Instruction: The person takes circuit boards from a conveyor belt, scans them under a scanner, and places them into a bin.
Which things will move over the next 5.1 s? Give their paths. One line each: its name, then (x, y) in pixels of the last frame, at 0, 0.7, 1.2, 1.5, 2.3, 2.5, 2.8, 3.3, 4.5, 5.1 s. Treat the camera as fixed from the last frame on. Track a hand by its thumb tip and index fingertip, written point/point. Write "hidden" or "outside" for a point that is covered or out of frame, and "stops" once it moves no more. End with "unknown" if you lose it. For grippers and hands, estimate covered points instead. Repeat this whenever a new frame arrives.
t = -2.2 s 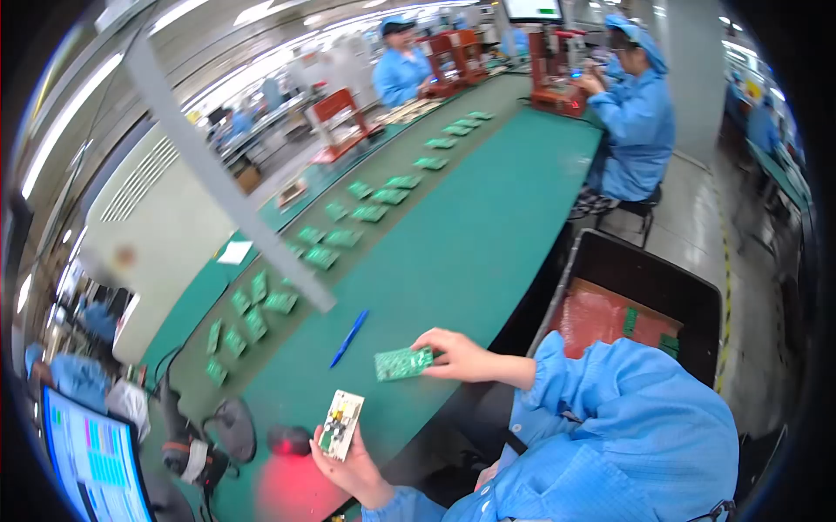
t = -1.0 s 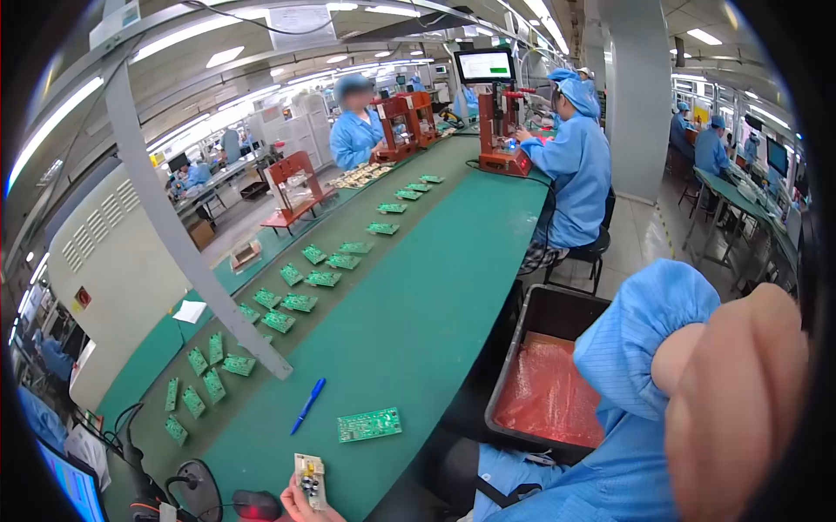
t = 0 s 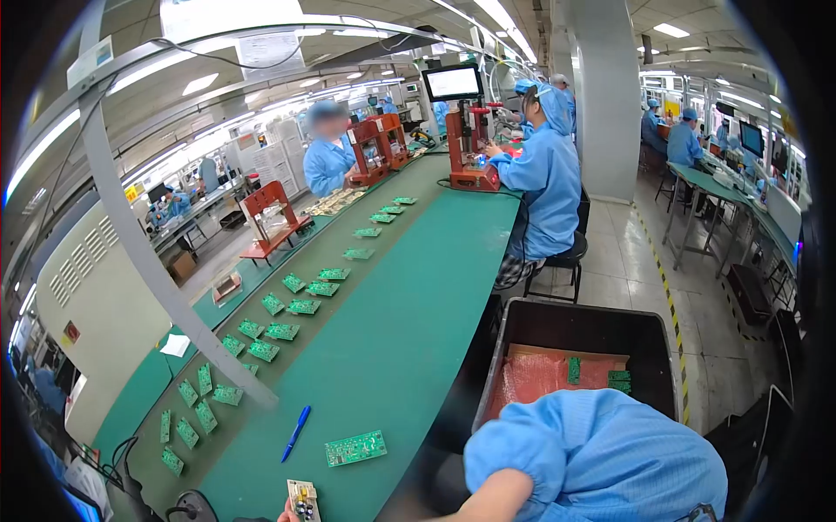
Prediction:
green and cream circuit board: (306, 505) (310, 510) (295, 519) outside outside outside outside outside (299, 521) outside
green and cream circuit board: (355, 448) (355, 448) (355, 448) (355, 448) (355, 448) (355, 448) (355, 448) (355, 448) (314, 486) outside

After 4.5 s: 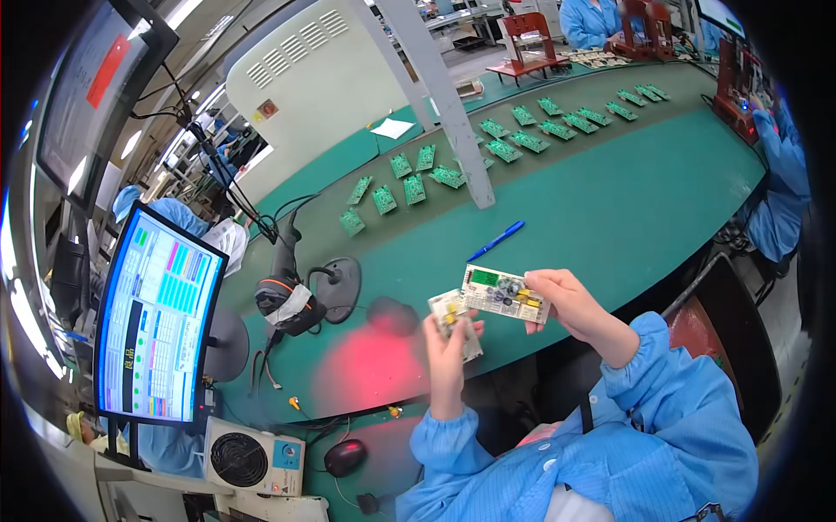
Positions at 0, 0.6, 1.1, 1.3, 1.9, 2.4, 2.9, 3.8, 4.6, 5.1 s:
green and cream circuit board: (455, 324) (487, 335) (486, 324) (486, 326) (485, 324) (484, 323) (491, 312) (440, 254) (423, 217) (329, 201)
green and cream circuit board: (506, 294) (411, 329) (352, 348) (340, 361) (340, 363) (341, 364) (405, 306) (333, 227) stops
left hand: (458, 321)/(448, 307) (456, 322)/(470, 301) (350, 352)/(348, 340) (337, 365)/(335, 355) (336, 369)/(334, 358) (338, 367)/(336, 358) (397, 321)/(396, 298) (339, 236)/(332, 228) (414, 209)/(412, 201) (322, 203)/(316, 202)
right hand: (531, 277)/(514, 297) (480, 289)/(494, 314) (485, 331)/(477, 291) (495, 355)/(479, 305) unknown

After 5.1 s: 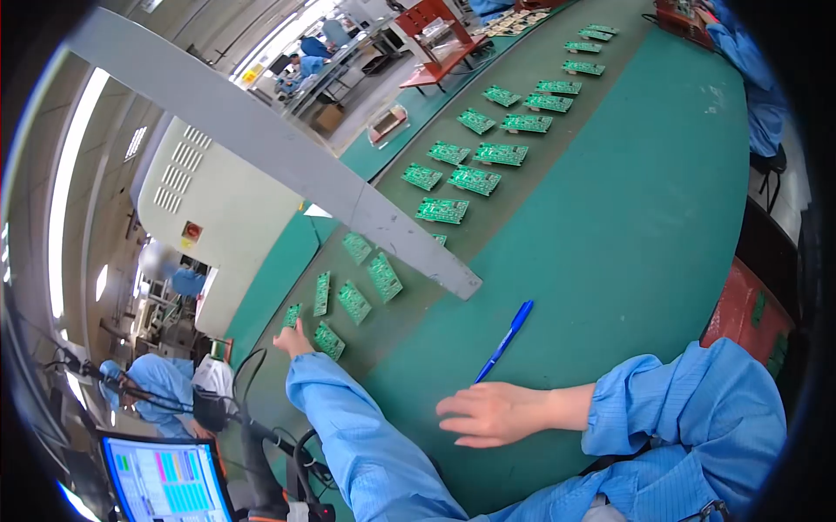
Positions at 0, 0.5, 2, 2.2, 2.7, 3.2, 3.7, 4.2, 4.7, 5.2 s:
green and cream circuit board: hidden (759, 309) (759, 309) (757, 307) (771, 303) (658, 468) (448, 510) (397, 516) outside (406, 518)
left hand: (286, 324)/(280, 323) (303, 321)/(304, 322) (683, 388)/(682, 351) (683, 381)/(681, 347) (689, 381)/(688, 347) (641, 490)/(636, 457) (428, 511)/(408, 496) (379, 511)/(369, 501) (385, 521)/(372, 510) (392, 507)/(384, 493)
right hand: (463, 441)/(455, 425) (465, 446)/(465, 429) (757, 326)/(762, 321) (752, 317)/(758, 315) (776, 317)/(770, 315) (675, 451)/(655, 444) (503, 499)/(487, 490) (532, 464)/(525, 462) (533, 458)/(527, 457) (508, 444)/(505, 440)

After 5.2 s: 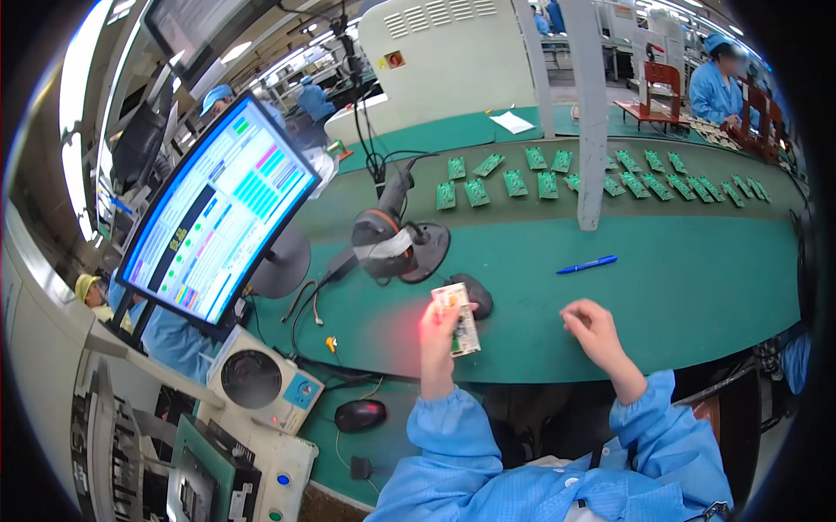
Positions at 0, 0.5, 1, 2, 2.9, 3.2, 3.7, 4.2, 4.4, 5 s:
green and cream circuit board: (456, 320) hidden hidden hidden hidden hidden hidden hidden (419, 204) (419, 204)
green and cream circuit board: hidden hidden hidden (693, 519) (679, 521) (682, 519) (702, 507) (719, 408) (665, 370) (430, 313)
green and cream circuit board: hidden hidden hidden outside outside outside (693, 512) (690, 453) (654, 430) (566, 339)
left hand: (457, 300)/(457, 289) (443, 175)/(435, 172) (427, 182)/(413, 182) (649, 391)/(668, 363) (645, 387)/(667, 360) (632, 383)/(662, 358) (635, 387)/(663, 361) (683, 401)/(693, 410) (637, 380)/(650, 366) (436, 312)/(428, 297)
right hand: (569, 313)/(566, 312) (530, 282)/(539, 279) (527, 284)/(539, 281) outside outside/(685, 520) outside/(684, 521) (694, 517)/(699, 512) (695, 437)/(699, 427) (658, 406)/(655, 397) (574, 334)/(565, 320)

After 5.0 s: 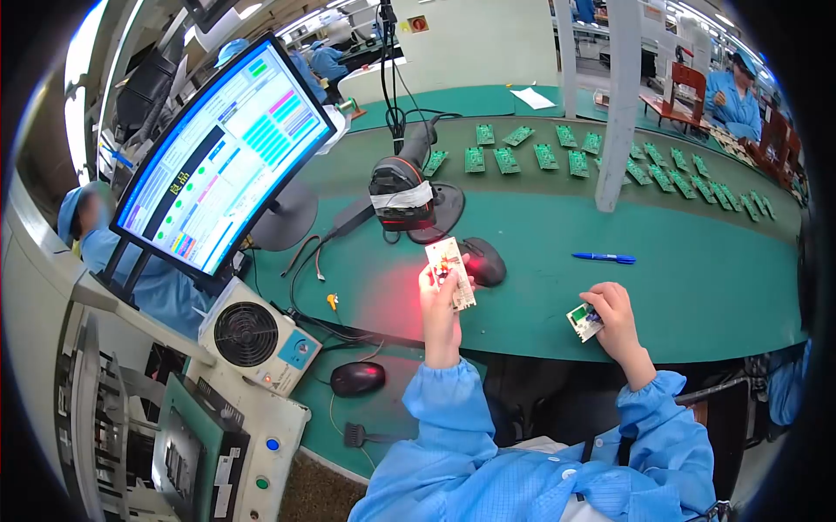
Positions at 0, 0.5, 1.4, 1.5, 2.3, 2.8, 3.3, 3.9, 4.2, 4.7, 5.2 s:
green and cream circuit board: (451, 273) (438, 281) (501, 292) (510, 294) (472, 298) (441, 294) (433, 299) (433, 305) (434, 305) (509, 303) (523, 151)
green and cream circuit board: (588, 318) (588, 321) (588, 301) (576, 289) (491, 278) (446, 269) (438, 274) (440, 281) (439, 283) (525, 282) (527, 131)
left hand: (456, 273)/(447, 256) (440, 280)/(431, 264) (488, 290)/(497, 263) (500, 292)/(512, 264) (478, 301)/(470, 270) (448, 291)/(437, 268) (438, 295)/(423, 270) (441, 304)/(432, 281) (437, 301)/(427, 276) (511, 307)/(510, 276) (529, 142)/(525, 137)
right hand: (596, 314)/(589, 297) (592, 312)/(588, 296) (589, 295)/(578, 272) (583, 285)/(572, 260) (526, 272)/(519, 233) (534, 287)/(531, 272) (536, 291)/(535, 280) (535, 292)/(534, 282) (533, 294)/(533, 285) (530, 286)/(527, 286) (541, 251)/(545, 250)

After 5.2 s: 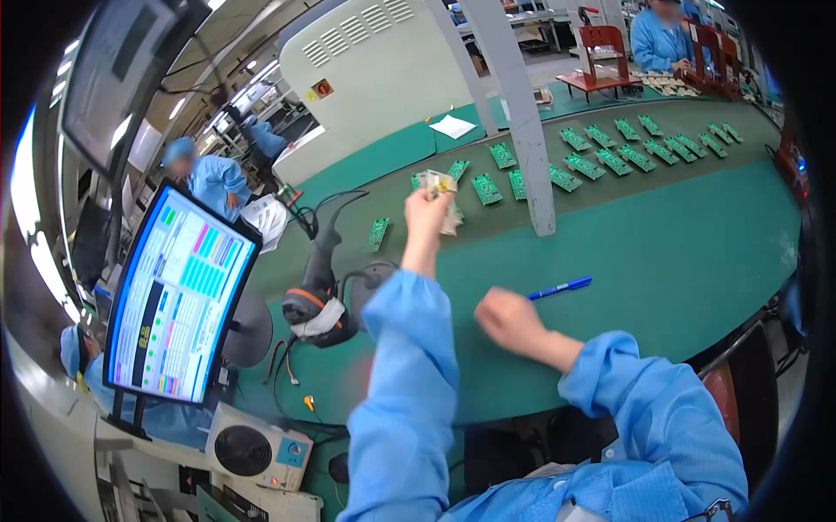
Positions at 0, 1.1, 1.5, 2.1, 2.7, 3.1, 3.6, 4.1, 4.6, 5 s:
green and cream circuit board: (440, 184) (357, 185) hidden hidden hidden hidden hidden hidden hidden hidden
bunch of green circuit boards: hidden hidden hidden hidden (706, 497) (706, 497) (691, 498) (684, 505) (695, 498) (738, 445)
left hand: (445, 196)/(441, 191) (372, 188)/(366, 191) (375, 196)/(362, 193) (413, 173)/(401, 161) (563, 247)/(563, 231) (625, 404)/(638, 364) (628, 399)/(642, 361) (608, 393)/(636, 364) (608, 395)/(631, 364) (668, 412)/(671, 392)
right hand: (484, 318)/(488, 316) (479, 354)/(483, 350) (477, 354)/(482, 350) (469, 356)/(471, 353) (543, 457)/(543, 450) (702, 481)/(712, 481) (684, 504)/(700, 490) (677, 511)/(689, 502) (687, 504)/(695, 497) (725, 456)/(741, 440)

